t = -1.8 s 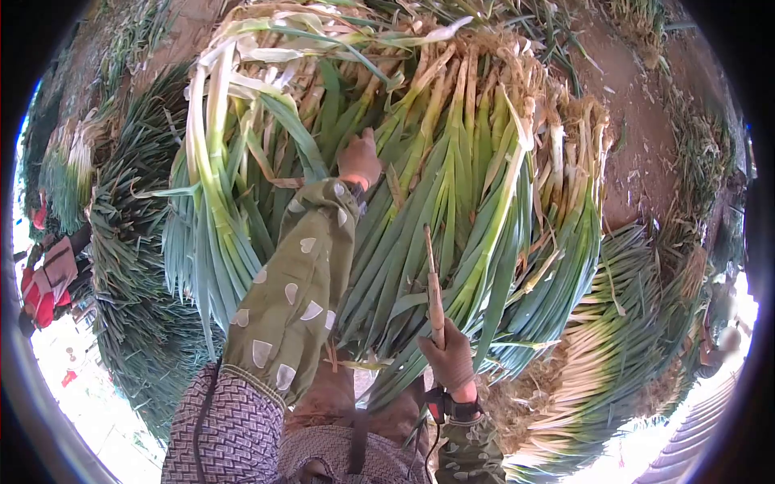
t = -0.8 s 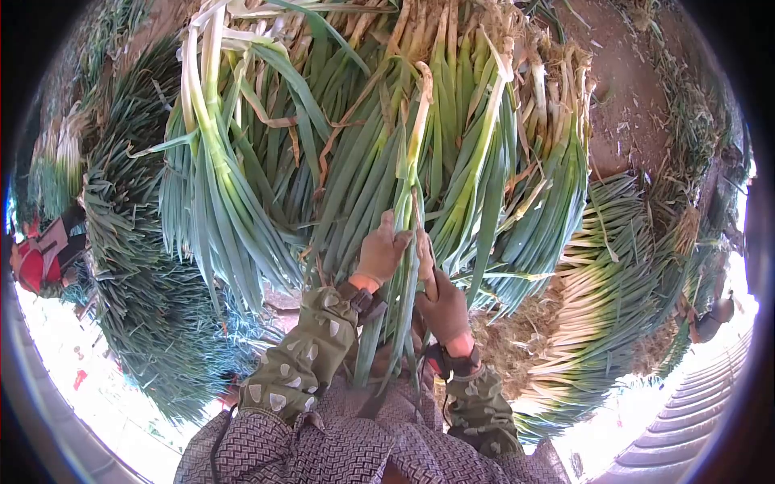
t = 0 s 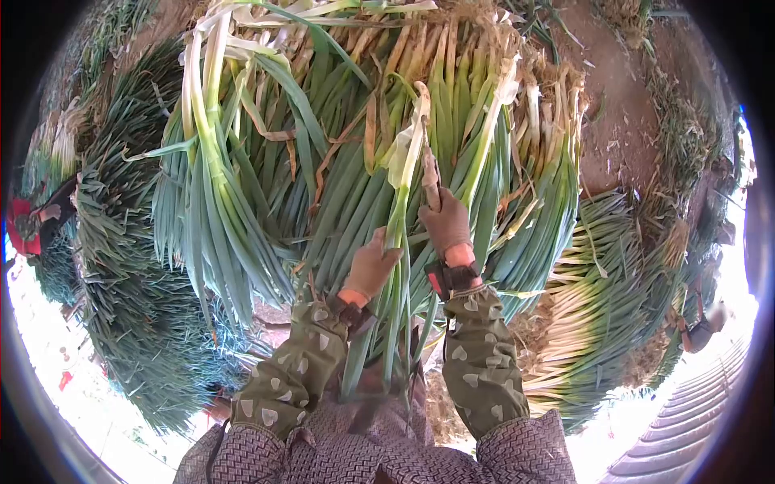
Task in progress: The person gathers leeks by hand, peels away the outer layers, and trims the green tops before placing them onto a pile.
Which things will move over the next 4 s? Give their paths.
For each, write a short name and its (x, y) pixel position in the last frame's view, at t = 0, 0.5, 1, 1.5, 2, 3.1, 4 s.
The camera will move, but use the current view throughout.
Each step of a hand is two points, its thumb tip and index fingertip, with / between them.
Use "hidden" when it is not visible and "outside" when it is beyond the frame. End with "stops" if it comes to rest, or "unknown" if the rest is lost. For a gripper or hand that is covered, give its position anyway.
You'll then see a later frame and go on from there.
wooden-handled peeling knife: (430, 173) (432, 125) (422, 205) (396, 187) (399, 209) (444, 249) (425, 267)
single leek: (400, 206) (394, 206) (384, 203) (316, 189) (219, 136) stops
single leek: hidden hidden hidden hidden hidden (403, 173) (397, 226)
left hand: (399, 250)/(386, 227) (390, 249)/(376, 225) (377, 249)/(368, 225) (315, 244)/(304, 221) (300, 141)/(307, 123) (401, 221)/(400, 199) (402, 237)/(407, 244)
right hand: (425, 206)/(432, 201) (427, 163)/(433, 162) (421, 244)/(429, 233) (399, 236)/(406, 216) (397, 252)/(405, 239) (438, 297)/(441, 283) (426, 310)/(432, 294)

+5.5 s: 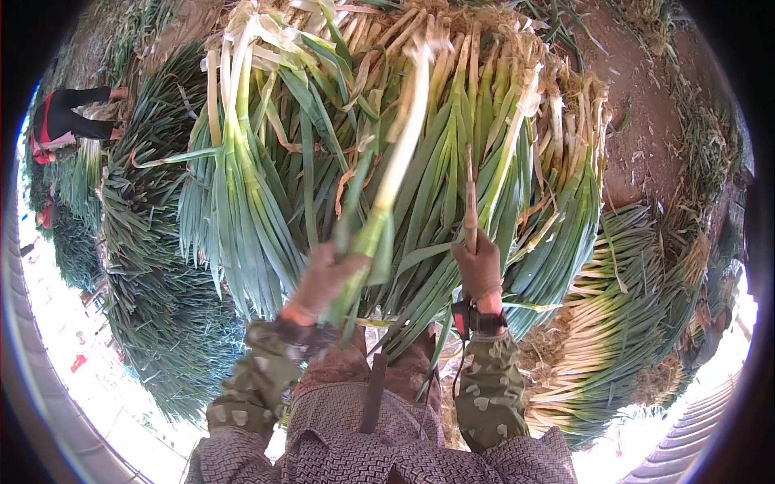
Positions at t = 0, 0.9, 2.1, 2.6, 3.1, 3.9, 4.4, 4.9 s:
wooden-handled peeling knife: (470, 203) (445, 223) (411, 255) (411, 194) (408, 143) (413, 190) (454, 196) (476, 234)
single leek: (379, 215) (302, 95) stops
single leek: hidden (415, 142) (392, 216) (391, 212) (392, 210) (397, 202) (352, 207) (334, 158)
left hand: (362, 257)/(361, 254) (417, 159)/(394, 140) (383, 231)/(389, 247) (380, 230)/(383, 247) (378, 232)/(382, 249) (381, 235)/(388, 249) (344, 256)/(340, 244) (446, 179)/(421, 146)
right hand: (457, 243)/(463, 239) (435, 268)/(440, 253) (415, 294)/(422, 282) (412, 227)/(421, 221) (409, 176)/(419, 172) (410, 232)/(417, 219) (441, 240)/(450, 230) (462, 280)/(469, 269)

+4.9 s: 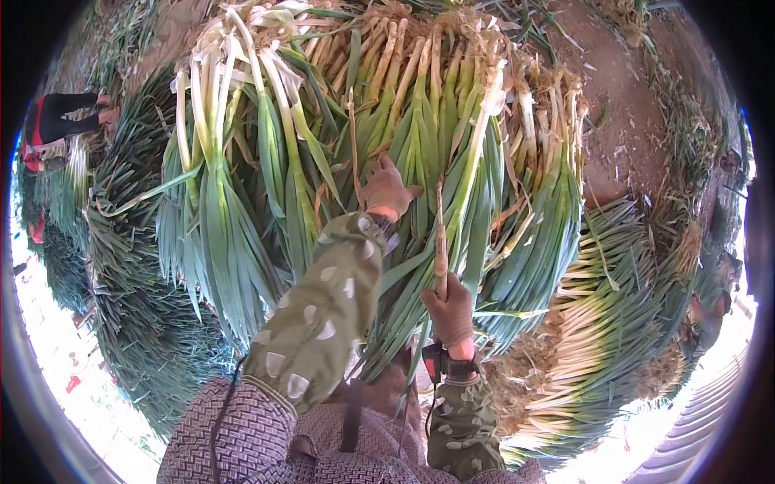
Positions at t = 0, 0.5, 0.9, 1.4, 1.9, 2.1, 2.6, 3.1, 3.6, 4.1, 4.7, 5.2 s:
wooden-handled peeling knife: (441, 242) (408, 288) (404, 302) (398, 244) (402, 175) (404, 147) (394, 278) (397, 237) (406, 179) (387, 287) (387, 290) (399, 213)
bunch of leeks: (415, 133) (386, 200) (383, 226) (379, 229) (381, 223) (381, 221) (375, 225) (374, 227) (373, 222) (356, 230) (353, 234) (354, 228)
left hand: (409, 187)/(381, 155) (370, 290)/(354, 266) (373, 321)/(359, 294) (370, 320)/(356, 295) (370, 319)/(357, 296) (371, 319)/(357, 294) (373, 316)/(354, 290) (371, 314)/(353, 287) (362, 313)/(350, 282) (342, 311)/(351, 286) stops
right hand: (428, 291)/(435, 278) (408, 338)/(416, 318) (403, 345)/(413, 332) (399, 284)/(407, 272) (399, 211)/(408, 207) (398, 181)/(409, 177) (390, 314)/(401, 301) (391, 280)/(402, 274) (398, 219)/(409, 214) (387, 326)/(396, 314) (386, 330)/(397, 315) (395, 248)/(403, 240)

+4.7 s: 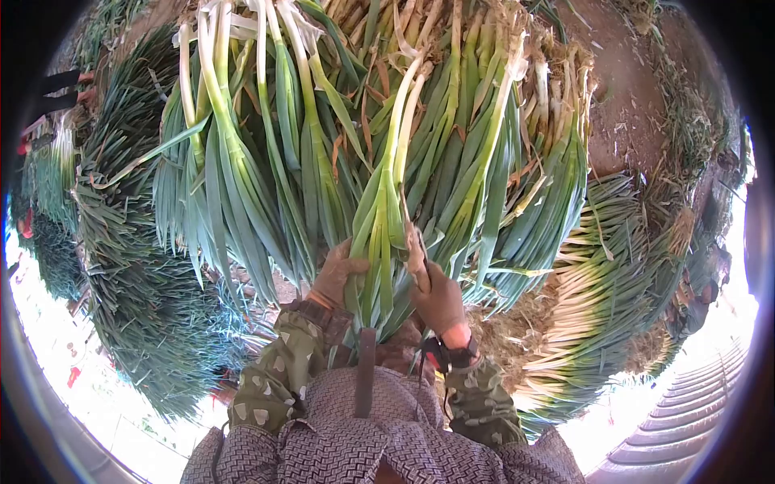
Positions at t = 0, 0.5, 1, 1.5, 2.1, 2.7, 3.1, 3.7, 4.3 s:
wooden-handled peeling knife: (413, 242) (423, 166) (435, 109) (430, 128) (424, 141) (444, 149) stops
single leek: (282, 63) (282, 63) (282, 63) (282, 63) (282, 63) (282, 63) (282, 63) (271, 94) (292, 121)
single leek: (312, 126) (312, 126) (312, 126) (312, 126) (312, 126) (312, 126) (312, 126) (312, 126) (323, 99)
bunch of leeks: (386, 184) (386, 178) (390, 175) (391, 171) (392, 170) (366, 155) (351, 79) (319, 107) (330, 94)
left hand: (369, 264)/(376, 240) (367, 264)/(373, 240) (368, 263)/(376, 241) (370, 265)/(376, 242) (375, 278)/(373, 247) (357, 266)/(360, 234) (282, 100)/(272, 89) (269, 127)/(258, 116) (294, 147)/(277, 132)
right hand: (414, 283)/(423, 268) (422, 200)/(428, 193) (426, 140)/(438, 138) (425, 161)/(433, 158) (424, 187)/(430, 177) (353, 164)/(367, 161) (330, 85)/(340, 79) (301, 121)/(310, 111) (311, 100)/(319, 97)

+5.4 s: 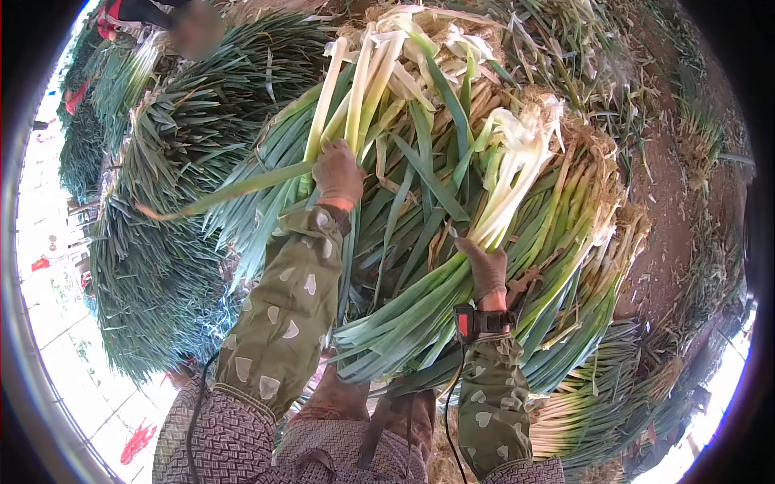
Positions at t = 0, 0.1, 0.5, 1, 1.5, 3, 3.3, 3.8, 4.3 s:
single leek: (348, 157) (343, 152) (461, 273) (475, 306) hidden hidden hidden hidden hidden
bunch of leeks: (481, 244) (480, 250) (489, 269) (516, 301) hidden outside outside outside outside
left hand: (358, 166)/(341, 149) (355, 165)/(336, 149) (467, 297)/(457, 272) (497, 343)/(508, 308) unknown
right hand: (462, 242)/(470, 237) (460, 244)/(468, 239) (482, 263)/(485, 258) (509, 317)/(524, 283) unknown

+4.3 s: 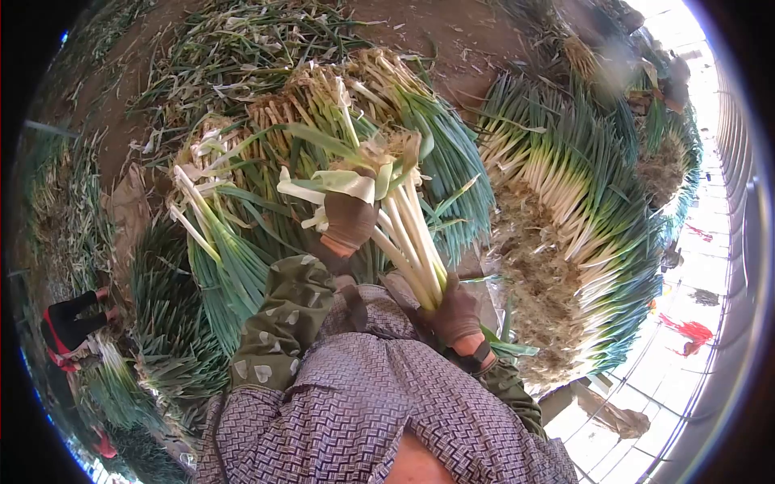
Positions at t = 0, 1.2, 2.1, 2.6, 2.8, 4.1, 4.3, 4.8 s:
bunch of leeks: (427, 284) (456, 300) (423, 297) (455, 305) (452, 305) (437, 303) (430, 300) (420, 299)
handful of leek peelings: (339, 184) (276, 238) hidden hidden hidden hidden hidden hidden
strips of leek skin: hidden hidden hidden hidden (318, 192) (236, 36) hidden hidden
left hand: (378, 191)/(369, 165) (268, 230)/(274, 215) (360, 189)/(357, 188) (262, 151)/(258, 139) (337, 203)/(335, 181) (275, 91)/(276, 69) (351, 170)/(348, 138) (376, 199)/(369, 193)
right hand: (421, 309)/(449, 280) (444, 329)/(469, 307) (422, 332)/(445, 304) (446, 342)/(456, 304) (441, 342)/(440, 306) (433, 333)/(450, 298) (425, 330)/(445, 297) (414, 325)/(438, 296)

